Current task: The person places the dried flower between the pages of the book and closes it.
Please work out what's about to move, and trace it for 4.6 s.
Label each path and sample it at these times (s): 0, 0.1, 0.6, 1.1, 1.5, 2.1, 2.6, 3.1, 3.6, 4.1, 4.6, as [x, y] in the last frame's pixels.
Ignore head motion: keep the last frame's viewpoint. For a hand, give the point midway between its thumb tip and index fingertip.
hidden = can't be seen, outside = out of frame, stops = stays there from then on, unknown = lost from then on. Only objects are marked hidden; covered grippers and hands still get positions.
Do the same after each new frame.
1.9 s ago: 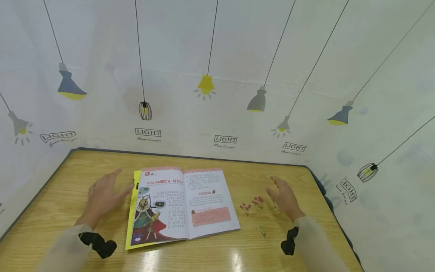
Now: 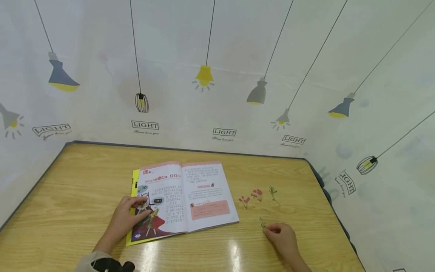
small green dried sprig: [262, 224] [262, 224] [261, 224] [260, 223] [260, 222] [258, 222] [255, 217] [247, 211] [234, 200] [224, 195] [216, 190]
right hand: [263, 225] [264, 226] [264, 227] [262, 222] [262, 221] [262, 222] [258, 216] [249, 210] [238, 202] [228, 195] [220, 189]

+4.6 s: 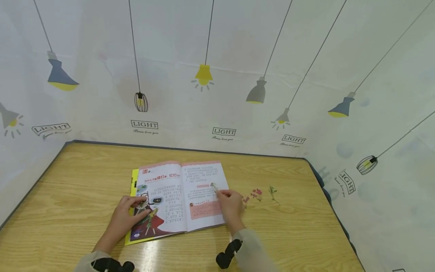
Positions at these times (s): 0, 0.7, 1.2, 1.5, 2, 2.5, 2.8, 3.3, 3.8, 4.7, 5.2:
small green dried sprig: [215, 190] [209, 189] [208, 190] [209, 190] [207, 187] stops
right hand: [219, 189] [214, 191] [215, 191] [216, 190] [224, 190] [230, 189] [229, 190] [229, 189] [229, 188] stops

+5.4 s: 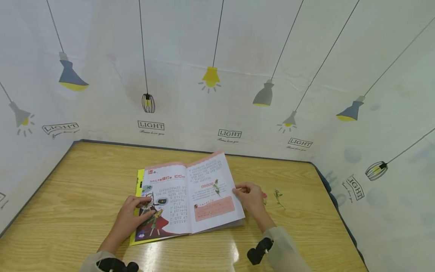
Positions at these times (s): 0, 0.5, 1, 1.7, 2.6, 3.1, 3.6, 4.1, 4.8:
left hand: [158, 201] [158, 201] [158, 201] [158, 201] [158, 201] [158, 201] [157, 201] [154, 200] [140, 189]
right hand: [234, 186] [232, 183] [226, 178] [216, 176] [193, 175] [178, 178] [166, 184] [158, 188] [148, 198]

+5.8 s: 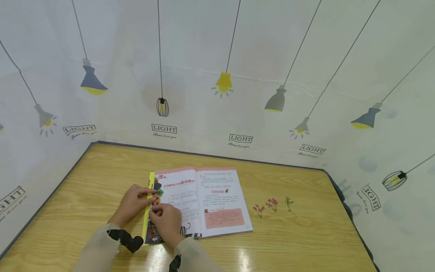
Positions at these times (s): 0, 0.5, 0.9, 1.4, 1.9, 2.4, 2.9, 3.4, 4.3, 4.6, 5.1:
right hand: [155, 206] [157, 207] [166, 202] [189, 199] [216, 194] [242, 194] [257, 198] [262, 205] [260, 210] stops

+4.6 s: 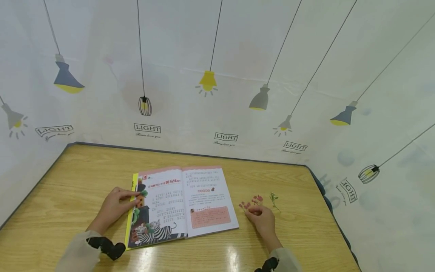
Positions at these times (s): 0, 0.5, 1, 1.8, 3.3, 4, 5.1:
red dried flower sprig: [245, 206] [244, 206] [242, 206] [241, 200] [210, 191] [207, 193] [207, 194]
right hand: [246, 208] [246, 209] [246, 208] [245, 203] [215, 194] [212, 195] [212, 195]

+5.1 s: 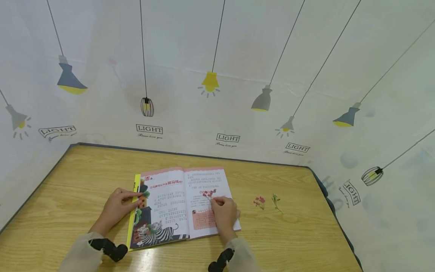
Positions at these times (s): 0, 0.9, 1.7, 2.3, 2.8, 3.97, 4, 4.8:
right hand: [213, 196] [229, 197] stops

